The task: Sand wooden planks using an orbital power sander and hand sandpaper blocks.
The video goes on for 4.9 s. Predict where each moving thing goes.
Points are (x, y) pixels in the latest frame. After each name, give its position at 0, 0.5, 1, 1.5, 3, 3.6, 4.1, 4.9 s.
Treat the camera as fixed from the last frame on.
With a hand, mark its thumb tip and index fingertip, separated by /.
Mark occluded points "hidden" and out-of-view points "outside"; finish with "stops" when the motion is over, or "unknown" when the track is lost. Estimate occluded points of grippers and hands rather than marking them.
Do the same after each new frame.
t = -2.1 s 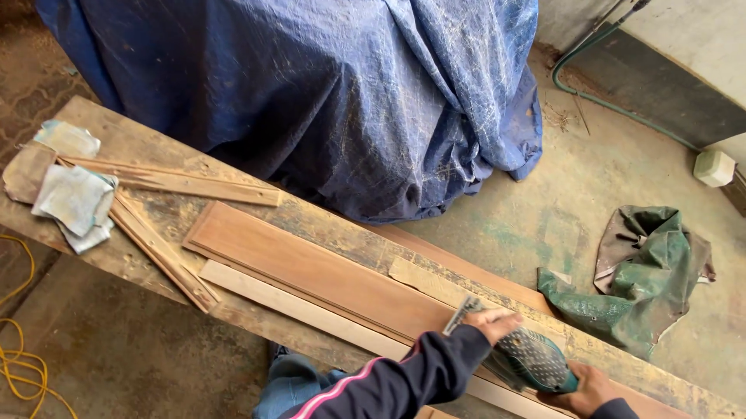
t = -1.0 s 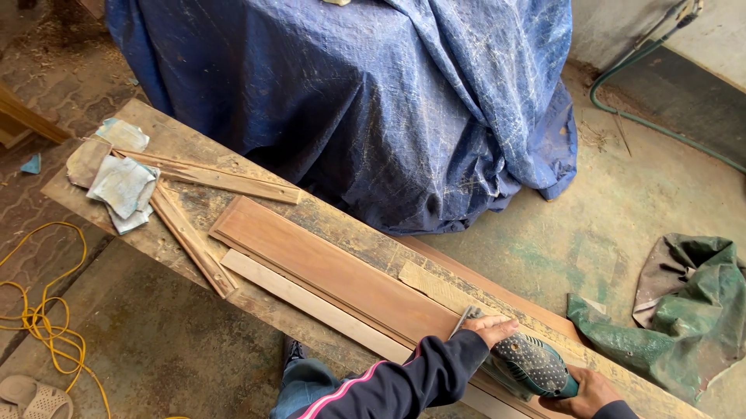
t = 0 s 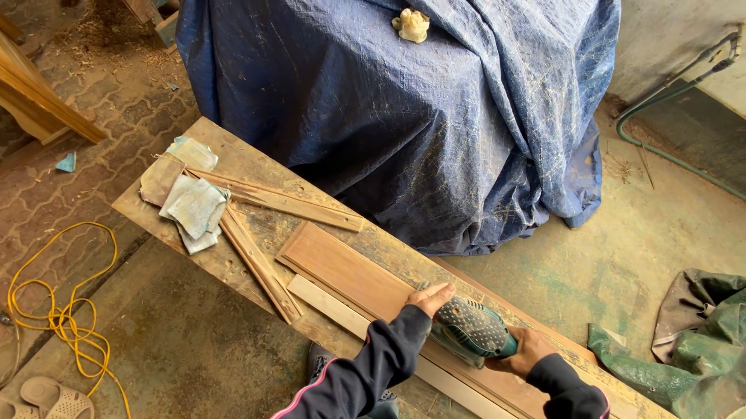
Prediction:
green orbital power sander: (469, 327) (392, 279) (338, 247) (288, 225) outside outside outside (510, 372)
left hand: (450, 286)/(452, 287) (367, 240)/(374, 241) (311, 215)/(324, 216) (258, 192)/(274, 194) outside outside (618, 410)/(576, 384) (500, 332)/(482, 313)
right hand: (488, 364)/(494, 347) (409, 312)/(416, 293) (352, 274)/(363, 259) (310, 253)/(319, 241) outside outside outside (528, 412)/(534, 390)

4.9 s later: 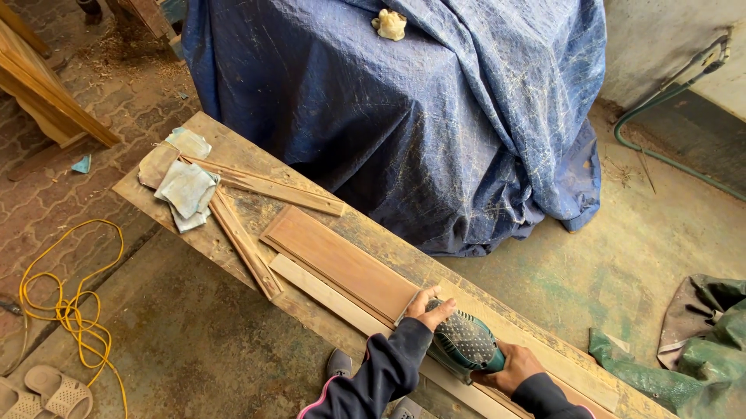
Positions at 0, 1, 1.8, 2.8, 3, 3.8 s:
green orbital power sander: (462, 341) (318, 256) (403, 314) outside (544, 409) (351, 276)
left hand: (451, 302)/(440, 289) (296, 219)/(304, 218) (386, 282)/(390, 272) (579, 400)/(552, 381) (548, 372)/(525, 355) (334, 236)/(339, 235)
right hand: (475, 376)/(485, 360) (331, 287)/(345, 274) (412, 349)/(427, 331) outside outside/(553, 415) (360, 305)/(375, 291)

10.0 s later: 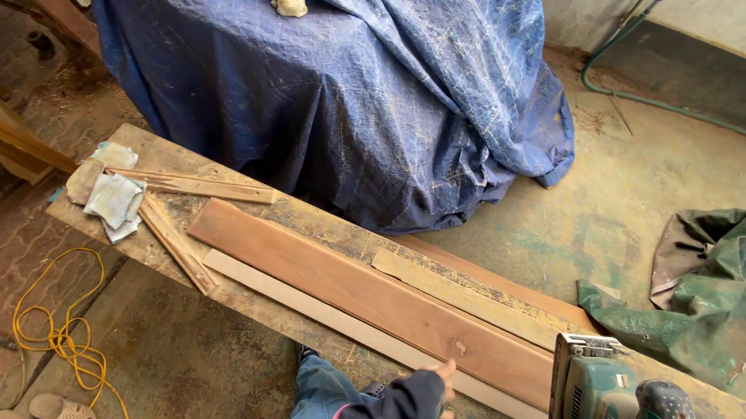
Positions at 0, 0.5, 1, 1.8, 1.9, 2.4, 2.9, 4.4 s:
green orbital power sander: hidden hidden (490, 354) (492, 349) (492, 347) (477, 340) (436, 328) (322, 271)
left hand: (446, 366)/(443, 375) (352, 317)/(352, 301) (427, 328)/(436, 319) (528, 346)/(501, 334) (526, 344)/(499, 332) (505, 335)/(483, 324) (419, 352)/(433, 293) (304, 290)/(322, 244)

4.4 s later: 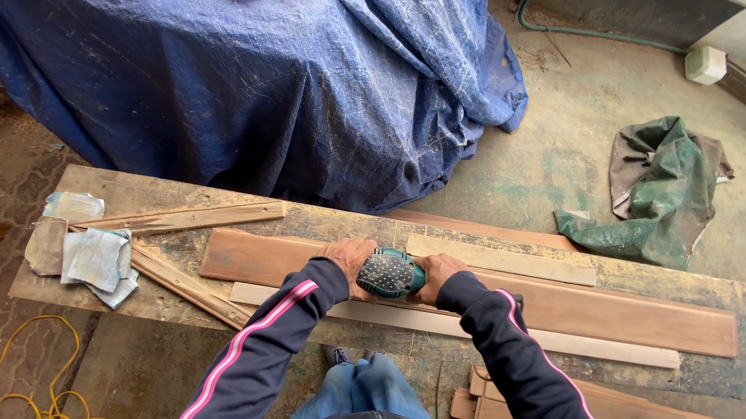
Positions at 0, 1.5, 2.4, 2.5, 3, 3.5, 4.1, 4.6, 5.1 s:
green orbital power sander: (387, 275) (256, 246) (225, 256) (263, 265) (486, 298) (518, 295) (481, 281) (424, 272) (367, 263)
left hand: (373, 300)/(374, 246) (243, 271)/(251, 219) (212, 281)/(218, 225) (245, 291)/(255, 232) (468, 323)/(471, 272) (504, 321)/(505, 270) (470, 307)/(467, 256) (411, 299)/(408, 247) (353, 289)/(354, 236)
right hand: (408, 299)/(407, 270) (274, 268)/(286, 249) (260, 283)/(264, 263) (293, 294)/(300, 274) (509, 330)/(506, 295) (539, 321)/(540, 298) (501, 306)/(503, 282) (444, 298)/(449, 274) (386, 286)/(393, 264)

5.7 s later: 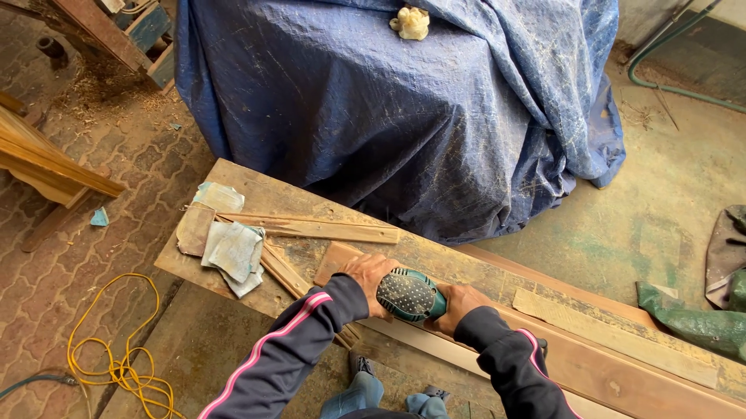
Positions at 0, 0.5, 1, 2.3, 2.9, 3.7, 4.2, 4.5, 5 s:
green orbital power sander: (407, 294) (367, 276) (329, 265) outside (712, 404) (616, 348) (532, 319) (486, 305) (407, 277)
left hand: (390, 316)/(401, 269) (350, 295)/(359, 250) (312, 283)/(323, 237) outside/(723, 397) outside/(707, 380) (601, 372)/(601, 321) (512, 341)/(513, 290) (469, 327)/(471, 275) (388, 296)/(394, 248)
right hand: (427, 325)/(435, 304) (385, 303)/(394, 285) (350, 292)/(359, 272) outside outside/(724, 399) (635, 382)/(632, 354) (550, 350)/(546, 324) (507, 336)/(504, 310) (425, 308)/(429, 284)

